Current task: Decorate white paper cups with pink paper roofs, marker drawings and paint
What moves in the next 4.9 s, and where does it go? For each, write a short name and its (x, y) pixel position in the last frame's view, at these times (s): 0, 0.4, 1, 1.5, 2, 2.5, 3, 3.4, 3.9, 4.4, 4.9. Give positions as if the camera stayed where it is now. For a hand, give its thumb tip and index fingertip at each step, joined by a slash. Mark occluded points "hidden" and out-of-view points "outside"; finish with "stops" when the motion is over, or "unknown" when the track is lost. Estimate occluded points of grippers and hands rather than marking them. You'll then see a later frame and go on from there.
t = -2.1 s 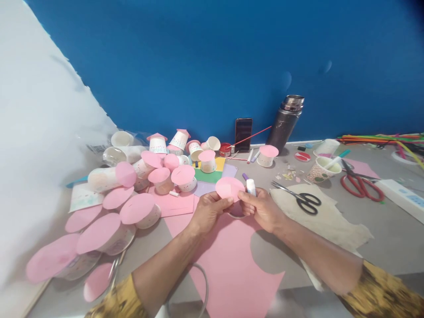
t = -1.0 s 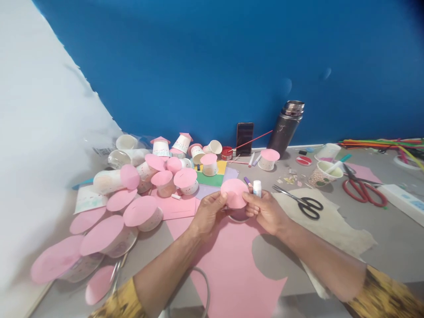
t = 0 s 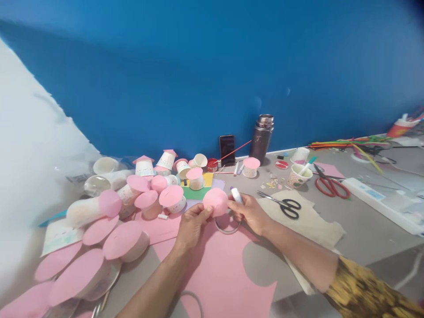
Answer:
pink paper cone roof: (216, 201) (209, 200) (209, 199) (214, 203) (221, 209) (220, 210) (222, 190) (216, 194) stops
small white glue stick: (237, 196) (253, 180) (250, 184) stops
large grey ring: (182, 312) (182, 312) (182, 312) (182, 312) (182, 312) (182, 312) (182, 312) (182, 312) (182, 312) (187, 315) (191, 317)
large pink paper sheet: (219, 274) (219, 274) (219, 274) (219, 274) (219, 274) (219, 274) (219, 274) (219, 274) (219, 274) (233, 267) (232, 284)
left hand: (216, 206)/(213, 211) (209, 200)/(203, 210) (207, 201)/(202, 208) (206, 201)/(206, 209) (212, 205)/(211, 215) (218, 210)/(214, 217) (202, 197)/(203, 203) (201, 197)/(203, 205) (248, 302)/(240, 272) (248, 304)/(246, 253) (224, 252)/(231, 255)
right hand: (226, 200)/(231, 205) (246, 181)/(246, 181) (243, 189)/(249, 190) (238, 194)/(239, 198) (228, 206)/(235, 213) (227, 208)/(233, 213) (230, 191)/(232, 199) (235, 234)/(234, 232) (232, 226)/(234, 230) (227, 222)/(229, 225) (226, 231)/(227, 232)

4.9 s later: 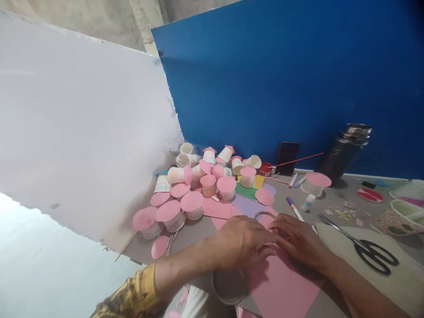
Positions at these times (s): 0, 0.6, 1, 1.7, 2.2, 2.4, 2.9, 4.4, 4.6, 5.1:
large grey ring: (230, 281) (229, 272) stops
large pink paper sheet: (275, 278) (261, 253) stops
left hand: (272, 247)/(277, 254) (188, 143)/(190, 145) (186, 151)/(184, 150) (181, 154)/(183, 151) (181, 158)/(180, 155) (180, 157)/(180, 155) (178, 156)/(181, 155) (196, 149)/(195, 147) (195, 151)/(194, 149) (191, 147)/(189, 144)
right hand: (271, 233)/(271, 235) (272, 230)/(273, 240) (272, 231)/(273, 240) (272, 231)/(274, 240) (272, 231)/(274, 240) (273, 231)/(275, 241) (273, 231)/(274, 241) (192, 156)/(189, 155) (192, 156)/(191, 157) (201, 155)/(200, 158)

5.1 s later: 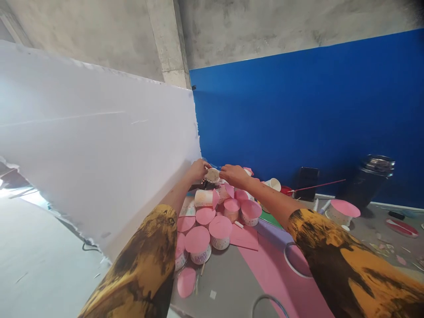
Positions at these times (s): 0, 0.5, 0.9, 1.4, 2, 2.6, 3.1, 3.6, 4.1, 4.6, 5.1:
plain white paper cup: (213, 176) (212, 176) (211, 176) (214, 173) (254, 163) (295, 216) (291, 220) (287, 220) (286, 220) (287, 223) (291, 226)
white marker pen: (361, 247) (361, 247) (361, 247) (361, 247) (361, 247) (361, 247) (361, 247) (361, 247) (361, 247) (361, 247) (347, 246)
right hand: (224, 176)/(222, 179) (227, 166)/(228, 167) (213, 172)/(215, 165) (215, 169)/(217, 163) (256, 167)/(257, 172) (310, 225)/(304, 221) (303, 227)/(299, 232) (333, 223)/(335, 230) (320, 245)/(319, 251) (316, 249)/(314, 251) (335, 242)/(336, 250)

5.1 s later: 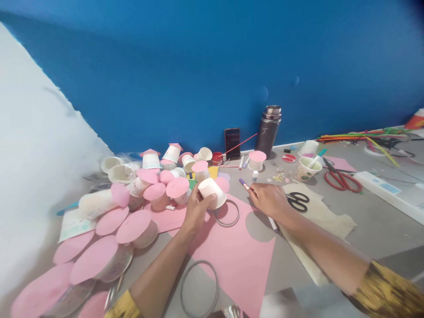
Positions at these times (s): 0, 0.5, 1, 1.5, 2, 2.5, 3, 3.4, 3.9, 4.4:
plain white paper cup: (212, 193) (213, 194) (215, 195) (219, 196) (222, 199) (221, 197) (213, 193) (209, 193) (216, 197) (218, 196)
white marker pen: (250, 192) (250, 193) (244, 190) (239, 200) (240, 201) (241, 200) (247, 196) (253, 190) (255, 195) (261, 189)
purple marker cap: (242, 182) (241, 182) (233, 177) hidden hidden hidden hidden hidden hidden hidden
left hand: (215, 194)/(209, 184) (216, 194)/(210, 185) (217, 194)/(214, 186) (219, 196)/(223, 186) (222, 200)/(227, 189) (221, 200)/(225, 193) (214, 191)/(214, 189) (206, 187)/(214, 186) (213, 191)/(222, 191) (223, 203)/(225, 192)
right hand: (249, 190)/(252, 195) (249, 196)/(255, 197) (246, 193)/(248, 196) (242, 203)/(243, 204) (241, 204)/(243, 206) (241, 202)/(244, 203) (245, 195)/(238, 185) (248, 196)/(246, 186) (252, 197)/(249, 196) (256, 192)/(250, 185)

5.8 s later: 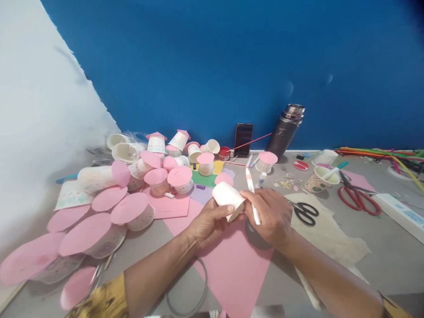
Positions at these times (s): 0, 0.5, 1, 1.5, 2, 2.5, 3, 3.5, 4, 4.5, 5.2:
plain white paper cup: (228, 200) (223, 192) (222, 193) (224, 195) stops
white marker pen: (252, 196) (258, 198) (269, 204) (262, 208) (265, 205) (263, 204) (261, 206) (261, 206) (260, 206) (262, 206) (265, 204)
left hand: (238, 208)/(237, 197) (222, 191)/(227, 190) (221, 187)/(228, 189) (223, 190)/(228, 194) (224, 190)/(230, 193) (224, 189)/(230, 192) (223, 189)/(230, 193) (223, 189)/(231, 193) (222, 189)/(230, 194) (222, 188)/(228, 194) (222, 190)/(227, 190)
right hand: (250, 197)/(243, 195) (250, 199)/(243, 192) (258, 204)/(257, 204) (251, 210)/(250, 210) (253, 206)/(252, 205) (253, 205)/(251, 204) (251, 208)/(249, 208) (251, 207)/(249, 206) (252, 207)/(248, 206) (251, 206)/(249, 205) (255, 202)/(253, 202)

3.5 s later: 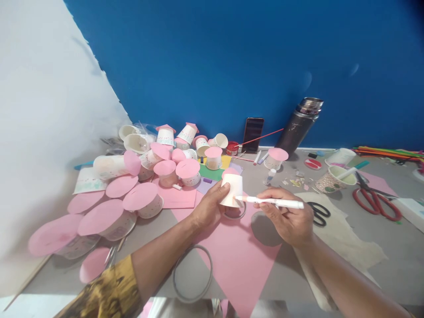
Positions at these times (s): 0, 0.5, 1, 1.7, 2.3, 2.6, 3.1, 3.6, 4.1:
white marker pen: (270, 201) (269, 201) (271, 201) (274, 199) (273, 203) (278, 199) (276, 200) (279, 199) (281, 199)
right hand: (259, 201)/(257, 201) (260, 202)/(256, 201) (260, 201)/(258, 199) (264, 197)/(262, 197) (261, 200)/(259, 201) (267, 197)/(265, 197) (264, 198)/(262, 198) (267, 198)/(266, 198) (270, 196)/(267, 198)

